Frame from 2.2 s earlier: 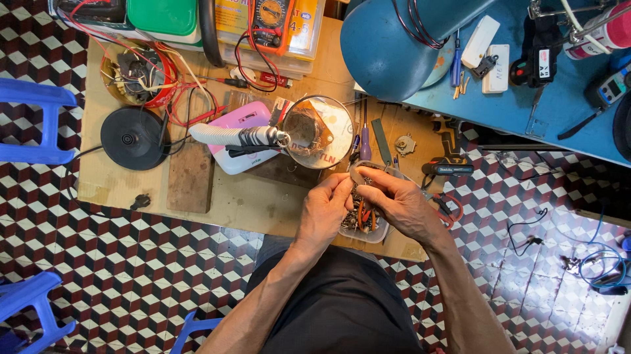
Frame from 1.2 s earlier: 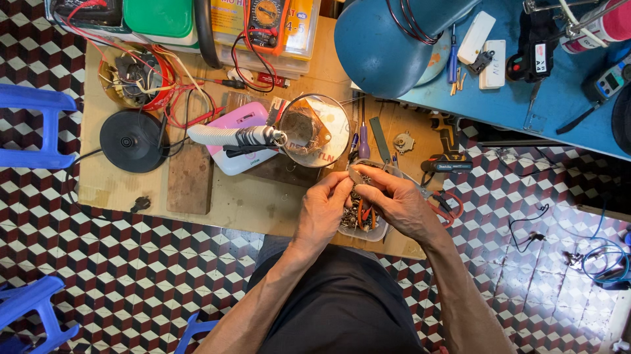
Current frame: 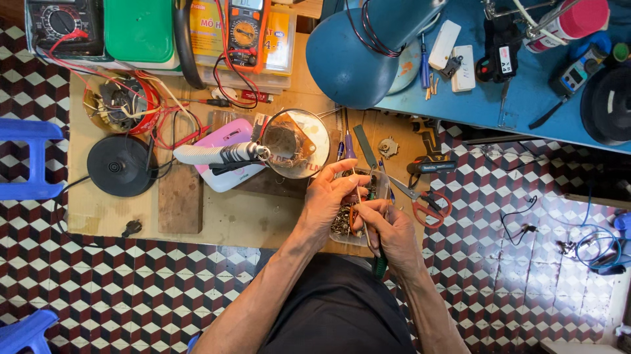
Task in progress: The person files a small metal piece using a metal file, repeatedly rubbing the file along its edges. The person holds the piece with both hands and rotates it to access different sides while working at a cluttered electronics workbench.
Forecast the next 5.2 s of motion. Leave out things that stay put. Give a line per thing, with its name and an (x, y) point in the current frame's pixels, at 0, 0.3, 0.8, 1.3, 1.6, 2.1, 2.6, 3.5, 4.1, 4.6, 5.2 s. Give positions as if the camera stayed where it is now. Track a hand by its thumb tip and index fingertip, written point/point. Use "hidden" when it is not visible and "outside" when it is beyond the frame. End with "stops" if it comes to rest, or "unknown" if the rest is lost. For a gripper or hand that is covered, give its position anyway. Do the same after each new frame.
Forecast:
green-handled cutting pliers: (380, 241) (377, 241) (378, 246) (377, 240) (378, 219) (373, 221) (386, 212) (346, 188) stops
short cream-colored wire: (360, 202) (361, 204) (359, 205) (346, 203) (338, 171) (343, 183) (347, 189) hidden hidden hidden hidden
left hand: (355, 178)/(353, 164) (353, 178)/(358, 170) (348, 173)/(358, 173) (340, 176)/(347, 169) (336, 174)/(346, 167) (337, 190)/(346, 185) (340, 196)/(351, 188) (338, 191)/(342, 183) (340, 193)/(347, 185) (341, 194)/(346, 188) (340, 192)/(348, 191)
right hand: (367, 209)/(358, 213) (369, 209)/(359, 212) (370, 214)/(359, 218) (380, 216)/(356, 209) (381, 198)/(364, 187) (356, 198)/(344, 175) (372, 177)/(347, 179) (350, 199)/(347, 176) stops

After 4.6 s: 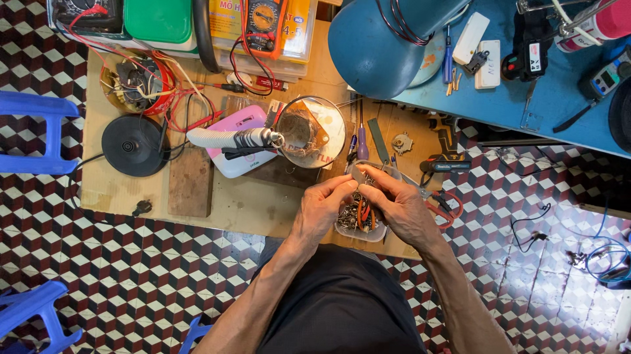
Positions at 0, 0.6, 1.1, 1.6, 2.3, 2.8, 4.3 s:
green-handled cutting pliers: (360, 177) (358, 176) (358, 176) (358, 175) (357, 176) (357, 176) (378, 211)

